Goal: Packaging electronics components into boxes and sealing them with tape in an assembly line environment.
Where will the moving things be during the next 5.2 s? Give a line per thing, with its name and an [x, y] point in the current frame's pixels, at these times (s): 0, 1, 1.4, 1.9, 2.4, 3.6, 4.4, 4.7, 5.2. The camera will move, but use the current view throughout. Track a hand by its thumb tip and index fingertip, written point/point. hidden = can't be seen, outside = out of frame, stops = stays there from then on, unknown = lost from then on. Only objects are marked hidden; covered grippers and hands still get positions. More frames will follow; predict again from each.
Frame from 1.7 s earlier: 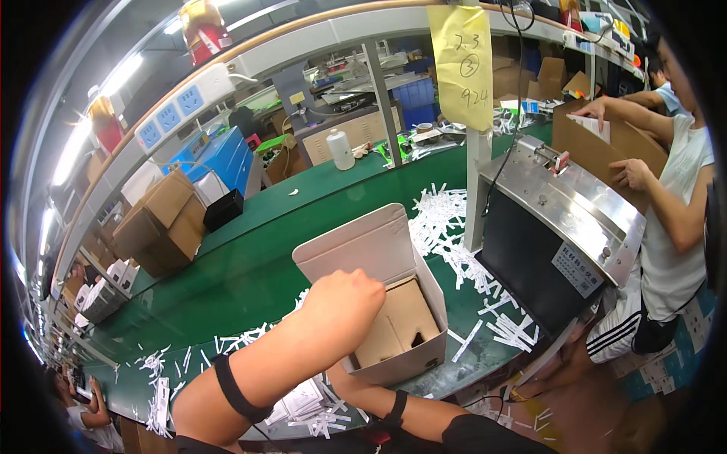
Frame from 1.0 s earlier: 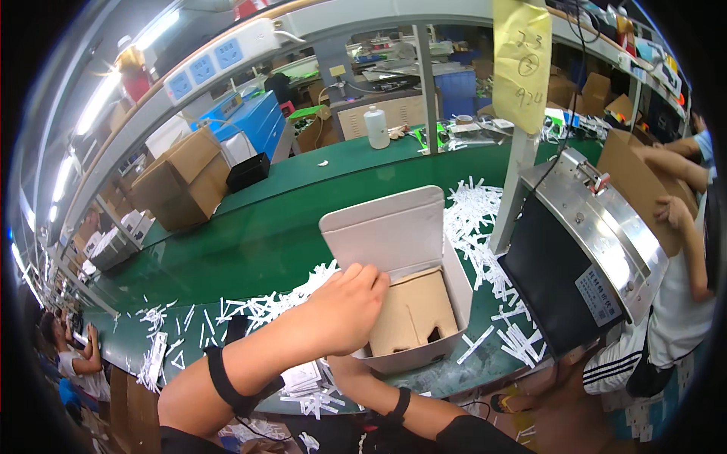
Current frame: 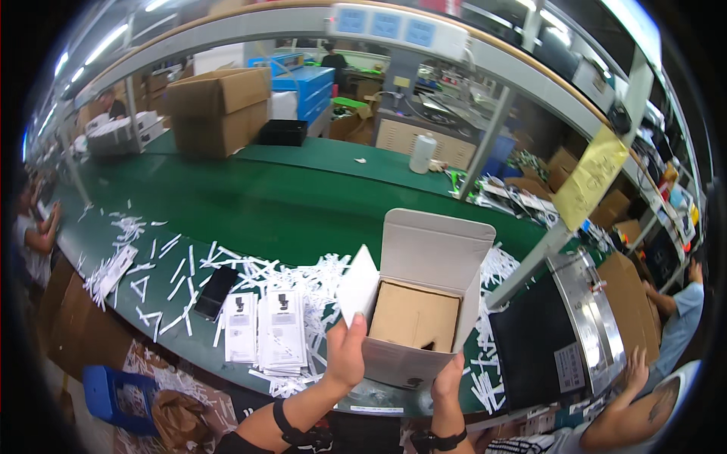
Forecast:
white product box with blue lid: [411, 318] [471, 278] [495, 287] [464, 278] [500, 273] [438, 307] [438, 319] [407, 322] [403, 313]
white instruction booklet: [241, 327] [241, 327] [241, 327] [241, 327] [241, 327] [241, 327] [242, 324] [196, 279] [366, 258]
left hand: [359, 317]/[368, 307] [416, 323]/[434, 314] [445, 329]/[468, 325] [439, 334]/[457, 327] [452, 335]/[474, 325] [387, 323]/[367, 301] [249, 341]/[223, 327] [192, 301]/[184, 290] [368, 290]/[347, 254]
right hand: [442, 345]/[439, 340] [556, 308]/[559, 299] [573, 318]/[584, 305] [546, 253]/[566, 241] [583, 259]/[606, 245] [467, 338]/[461, 323] [463, 345]/[464, 333] [437, 344]/[443, 330] [458, 332]/[449, 329]

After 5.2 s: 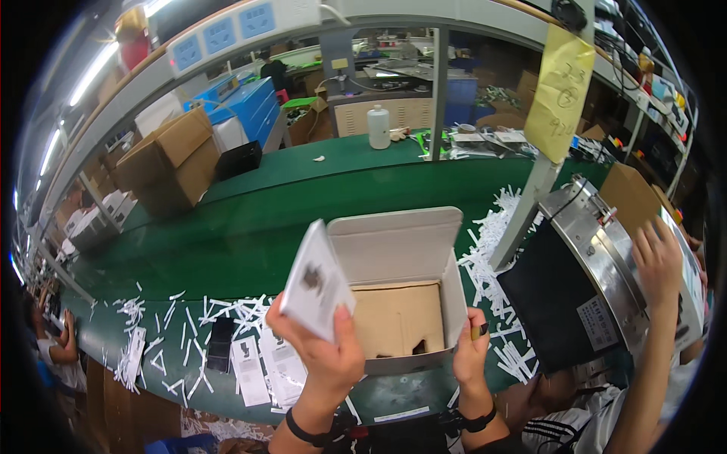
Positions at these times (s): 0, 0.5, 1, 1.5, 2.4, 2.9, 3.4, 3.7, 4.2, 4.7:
white product box with blue lid: [398, 312] [394, 315] [400, 317] [399, 315] [402, 318] [397, 323] [381, 328] [383, 327] [415, 301] [388, 318]
small yellow-handled blade: [478, 331] [481, 363] [496, 312] [482, 295] [480, 301] [452, 310] [422, 309] [406, 308] [322, 364] [379, 323]
white tape backing strip: hidden hidden [448, 325] [448, 325] [448, 325] [427, 292] [386, 305] [392, 326] [314, 382] hidden
white tape backing strip: hidden hidden hidden [351, 320] [351, 320] [351, 320] [351, 320] [355, 325] [287, 368] hidden
left hand: [337, 314]/[298, 285] [355, 334]/[291, 297] [408, 370]/[417, 328] [407, 370]/[414, 329] [410, 370]/[414, 334] [411, 363]/[412, 336] [422, 367]/[426, 344] [424, 366]/[431, 340] [430, 361]/[437, 336] [415, 359]/[421, 333]
right hand: [463, 316]/[453, 314] [457, 339]/[451, 303] [456, 319]/[474, 300] [472, 297]/[482, 291] [460, 302]/[478, 304] [423, 314]/[445, 316] [380, 308]/[401, 305] [377, 312]/[403, 310] [302, 375]/[331, 361] [391, 326]/[363, 311]

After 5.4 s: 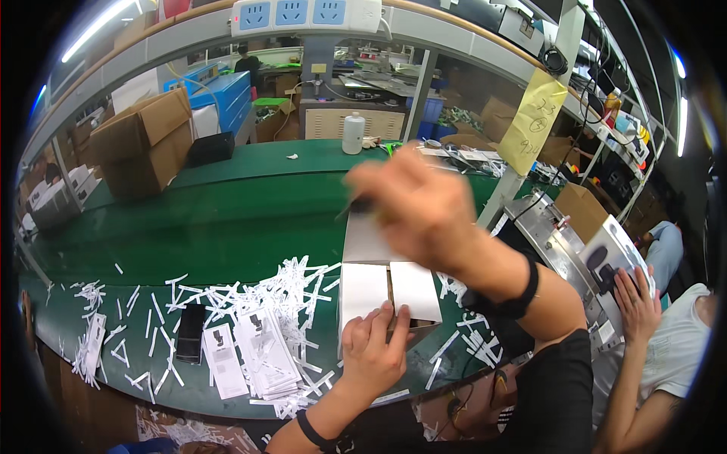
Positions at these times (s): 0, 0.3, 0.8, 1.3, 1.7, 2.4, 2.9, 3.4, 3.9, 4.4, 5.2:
white product box with blue lid: [389, 295] [381, 300] [386, 306] [383, 305] [385, 305] [389, 297] [390, 299] [386, 301] [386, 302] [378, 306] [372, 215]
small yellow-handled blade: [366, 207] [447, 305] [400, 314] [414, 317] [438, 340] [452, 323] [442, 349] [444, 348] [447, 347] hidden hidden
long white tape backing strip: hidden [379, 306] [379, 306] [385, 332] [392, 363] [376, 385] stops
left hand: [401, 338]/[405, 311] [387, 336]/[349, 307] [365, 340]/[359, 306] [370, 342]/[356, 305] [371, 338]/[359, 301] [370, 327]/[360, 304] [377, 347]/[370, 324] [382, 352]/[377, 339] [381, 343]/[361, 310] [348, 336]/[318, 297] [349, 381]/[338, 356]
right hand: [376, 208]/[356, 180] [431, 323]/[421, 296] [406, 316]/[411, 308] [411, 326]/[425, 309] [425, 367]/[443, 342] [424, 328]/[419, 297] [409, 354]/[410, 320] [402, 353]/[405, 334] [410, 342]/[423, 318] [393, 348]/[421, 269] [402, 228]/[427, 194]

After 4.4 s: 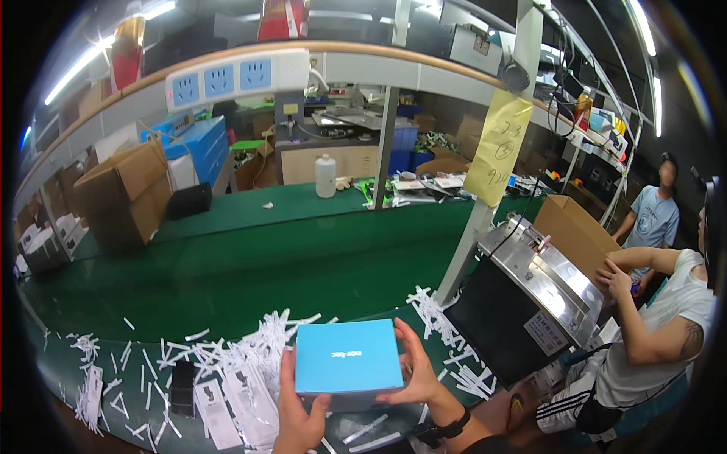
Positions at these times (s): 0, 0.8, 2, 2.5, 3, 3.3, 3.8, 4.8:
white product box with blue lid: [348, 363] [396, 246] stops
left hand: [324, 392]/[290, 357] [336, 430]/[321, 408] unknown
right hand: [373, 397]/[394, 317] [377, 271]/[399, 234] [379, 328]/[382, 317] unknown

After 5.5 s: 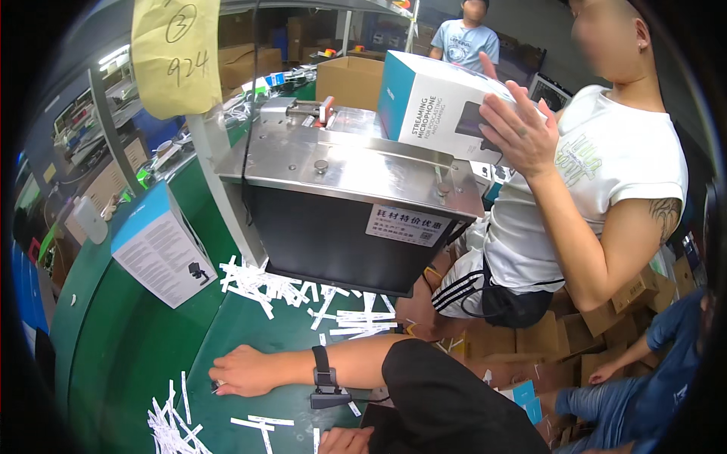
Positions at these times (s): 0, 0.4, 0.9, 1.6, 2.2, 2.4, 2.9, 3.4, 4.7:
right hand: [223, 392]/[224, 378] [218, 393]/[217, 375] [211, 398]/[211, 379] [210, 397]/[210, 379] [218, 398]/[216, 380] [223, 396]/[220, 380] [223, 391]/[224, 377] [214, 384]/[215, 373] [220, 377]/[219, 374]

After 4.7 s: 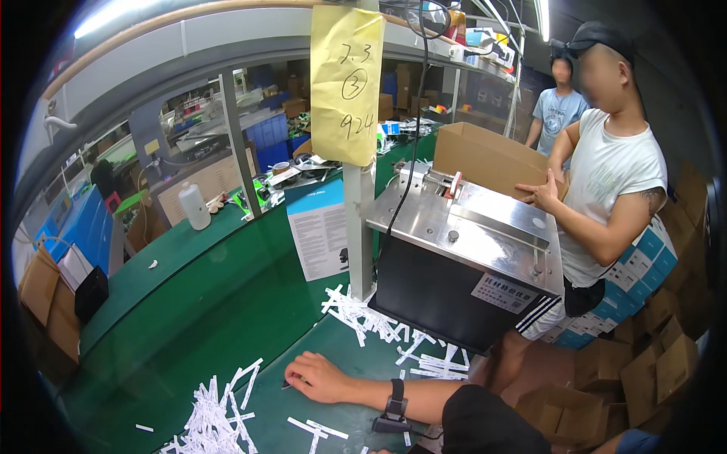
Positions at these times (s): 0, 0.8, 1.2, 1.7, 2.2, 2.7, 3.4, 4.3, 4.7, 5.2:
small yellow-handled blade: [286, 385] [290, 387] [292, 385] [291, 385] [319, 366] [315, 364] [316, 371] [297, 379] stops
left hand: outside outside outside outside/[409, 450] [440, 429]/[436, 426] [428, 444]/[427, 437] outside/[429, 452] outside outside outside
right hand: [292, 380]/[291, 378] [296, 380]/[287, 375] [311, 382]/[310, 389] [309, 389]/[313, 391] [340, 360]/[340, 365] [338, 359]/[339, 359] [328, 368]/[339, 368] [312, 376]/[328, 391] [309, 377]/[301, 385] [314, 383]/[316, 389]

